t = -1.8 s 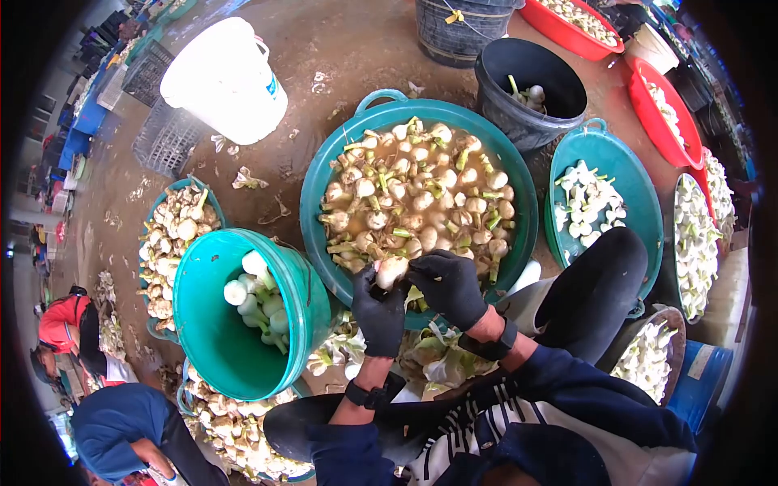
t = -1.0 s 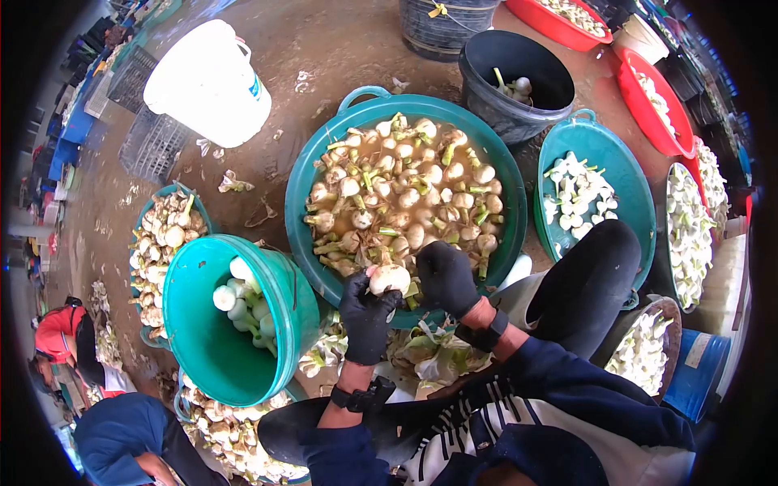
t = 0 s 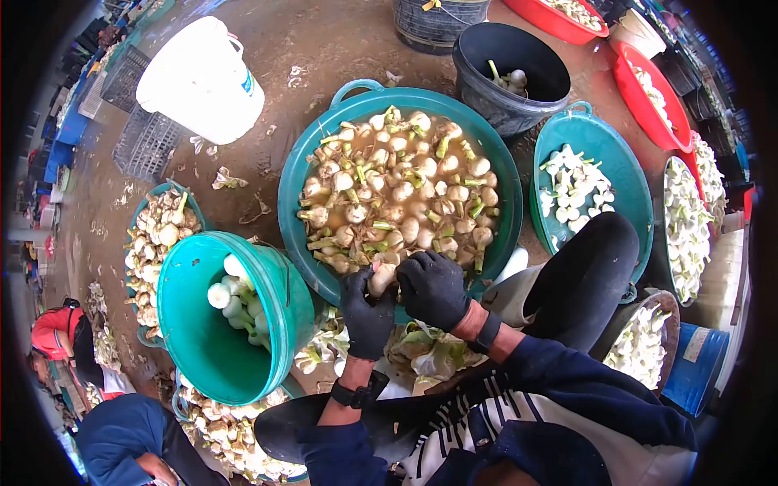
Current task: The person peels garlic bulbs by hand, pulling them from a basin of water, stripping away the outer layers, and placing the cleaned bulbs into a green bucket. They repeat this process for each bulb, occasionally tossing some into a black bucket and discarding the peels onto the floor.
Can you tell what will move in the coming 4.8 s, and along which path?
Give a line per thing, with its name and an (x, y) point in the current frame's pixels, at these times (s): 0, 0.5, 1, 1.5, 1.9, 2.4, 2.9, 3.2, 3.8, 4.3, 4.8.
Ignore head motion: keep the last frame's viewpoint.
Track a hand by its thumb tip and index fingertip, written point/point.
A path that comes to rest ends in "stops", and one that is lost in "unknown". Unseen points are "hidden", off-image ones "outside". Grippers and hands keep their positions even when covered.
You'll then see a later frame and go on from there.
small garlic bulb with stalk: (383, 277) (399, 289) (394, 284) (412, 296) (402, 292) (373, 296) (403, 273) (406, 244) hidden hidden hidden
left hand: (389, 287)/(373, 266) (400, 303)/(392, 270) (405, 293)/(391, 267) (419, 313)/(405, 276) (408, 298)/(397, 275) (370, 283)/(377, 275) (393, 289)/(395, 273) (428, 310)/(423, 294) (455, 341)/(453, 326) (448, 317)/(446, 302) (364, 266)/(379, 243)
right hand: (405, 277)/(406, 272) (439, 253)/(439, 252) (417, 288)/(410, 273) (417, 282)/(418, 278) (415, 279)/(417, 280) (405, 305)/(410, 281) (413, 261)/(412, 254) (429, 220)/(428, 216) (410, 135)/(402, 120) (417, 140)/(413, 133) (412, 232)/(407, 231)

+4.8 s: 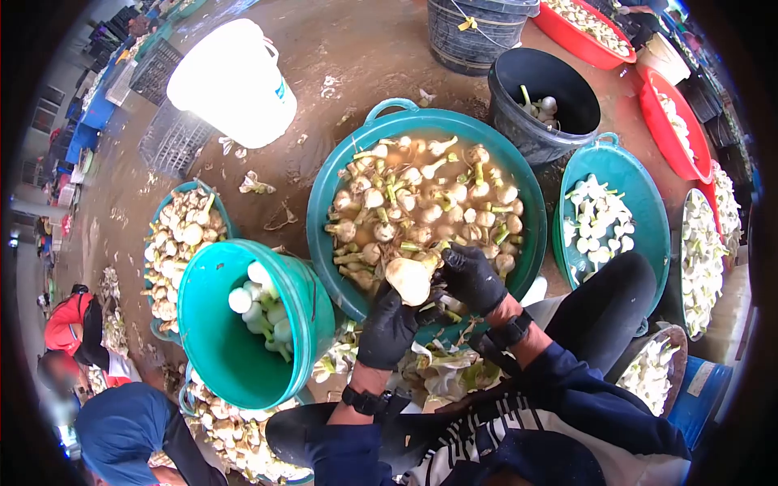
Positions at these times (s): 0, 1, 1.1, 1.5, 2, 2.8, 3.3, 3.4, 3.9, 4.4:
garlic bulb with green stalk: (410, 278) (401, 280) (402, 280) (409, 294) (416, 295) (421, 312) (343, 296) (266, 288) (260, 340) (260, 340)
white garlic peel: hidden hidden hidden hidden hidden (435, 294) (468, 284) (455, 314) hidden hidden
left hand: (393, 290)/(409, 269) (410, 307)/(381, 287) (411, 307)/(383, 285) (404, 321)/(395, 285) (423, 317)/(420, 293) (435, 321)/(428, 307) (341, 321)/(333, 288) (268, 316)/(251, 292) (299, 313)/(293, 296) (389, 307)/(390, 296)
right hand: (441, 260)/(436, 258) (428, 294)/(430, 292) (431, 292)/(433, 290) (470, 273)/(465, 266) (444, 305)/(443, 294) (447, 300)/(447, 297) (484, 274)/(479, 277) (469, 302)/(468, 299) (438, 285)/(437, 265) (420, 243)/(435, 236)

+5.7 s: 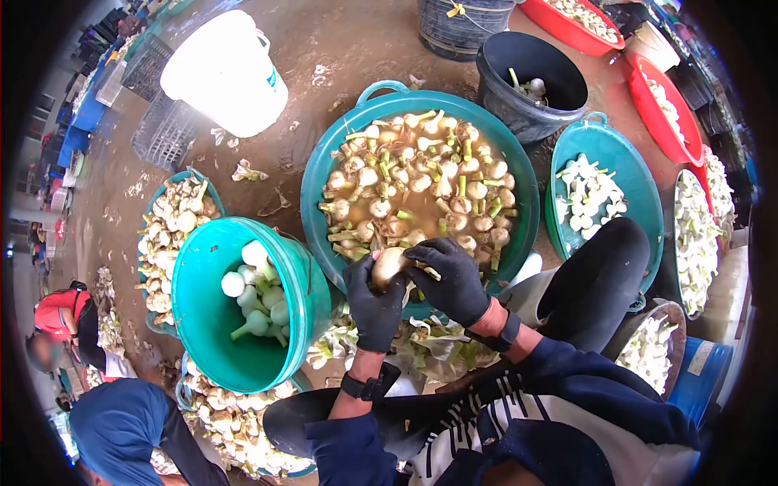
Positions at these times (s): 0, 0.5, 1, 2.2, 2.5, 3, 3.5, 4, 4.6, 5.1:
large garlic bulb with thick stalk: (389, 265) (403, 274) (423, 294) (417, 286) (428, 293) (426, 298) (419, 292) (415, 290) (405, 291) (370, 274)
left hand: (396, 276)/(376, 254) (407, 285)/(396, 262) (424, 305)/(411, 272) (428, 299)/(405, 260) (434, 310)/(412, 259) (430, 306)/(405, 259) (421, 305)/(398, 254) (421, 295)/(408, 271) (381, 291)/(401, 257) (347, 279)/(350, 247)
right hand: (413, 271)/(412, 256) (424, 279)/(422, 272) (453, 254)/(455, 252) (439, 282)/(442, 276) (437, 269)/(437, 266) (442, 259)/(445, 267) (435, 291)/(442, 290) (438, 280)/(443, 281) (458, 258)/(451, 262) (451, 323)/(444, 300)

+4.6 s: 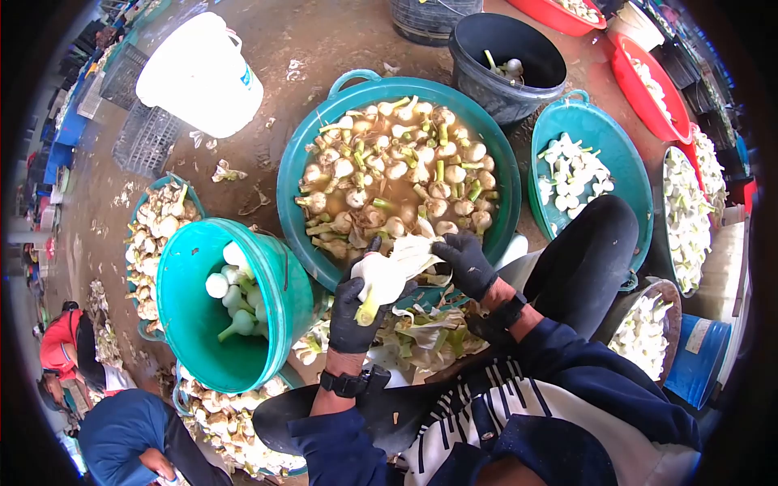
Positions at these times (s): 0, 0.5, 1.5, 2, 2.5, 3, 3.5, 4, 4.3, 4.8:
large garlic bulb with thick stalk: (379, 281) (342, 265) (370, 270) (382, 281) (387, 287) (391, 290) (398, 295) (399, 294) (410, 288) (402, 284)
left hand: (353, 283)/(374, 247) (318, 272)/(320, 240) (354, 273)/(355, 245) (371, 271)/(377, 256) (381, 277)/(386, 261) (386, 280)/(389, 266) (397, 290)/(399, 269) (411, 295)/(398, 256) (417, 305)/(405, 258) (399, 288)/(393, 259)
right hand: (435, 244)/(428, 249) (431, 311)/(422, 288) (412, 262)/(404, 236) (413, 289)/(416, 280) (414, 291)/(418, 282) (416, 299)/(421, 289) (425, 297)/(423, 288) (421, 283)/(418, 276) (426, 264)/(427, 269) (424, 281)/(420, 270)

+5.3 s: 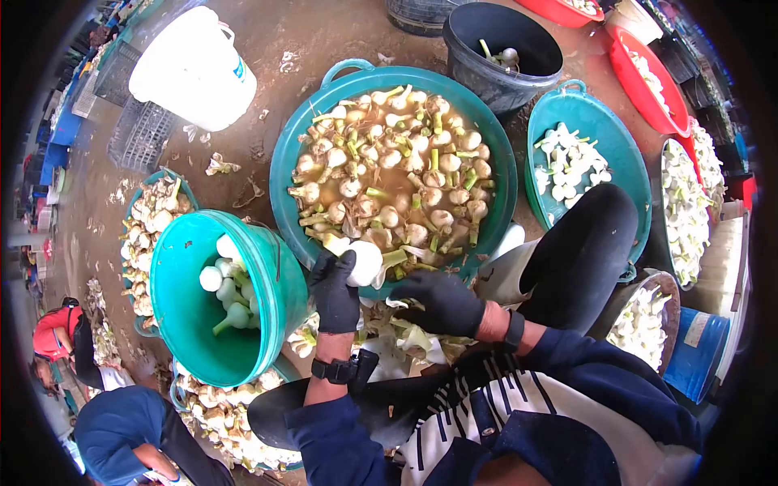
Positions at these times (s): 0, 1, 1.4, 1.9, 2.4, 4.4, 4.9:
large garlic bulb with thick stalk: (361, 262) (380, 277) (380, 261) (386, 276) (354, 263) hidden hidden
left hand: (350, 257)/(344, 245) (370, 255)/(361, 257) (365, 251)/(354, 249) (364, 253)/(363, 260) (323, 247)/(342, 241) unknown
right hand: (404, 318)/(396, 300) (405, 329)/(404, 316) (392, 293)/(401, 261) (411, 311)/(405, 302) (435, 348)/(417, 337) unknown

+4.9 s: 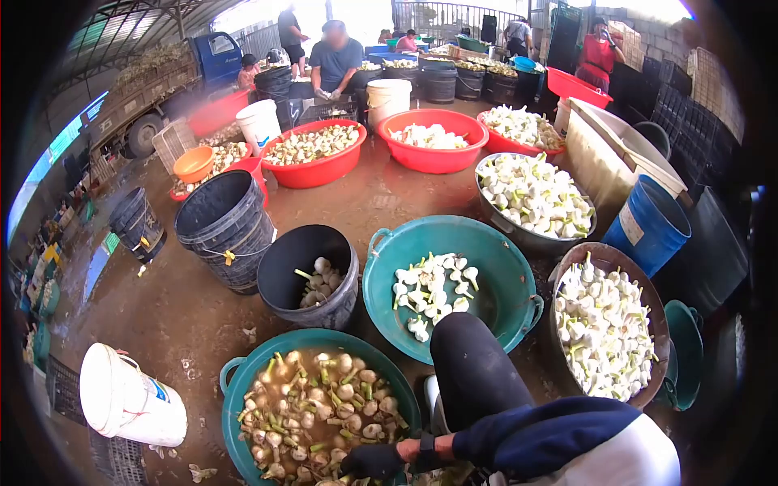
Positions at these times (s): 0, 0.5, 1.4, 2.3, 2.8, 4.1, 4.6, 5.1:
round garlic bulb with stalk: hidden outside (340, 485) outside outside outside outside outside

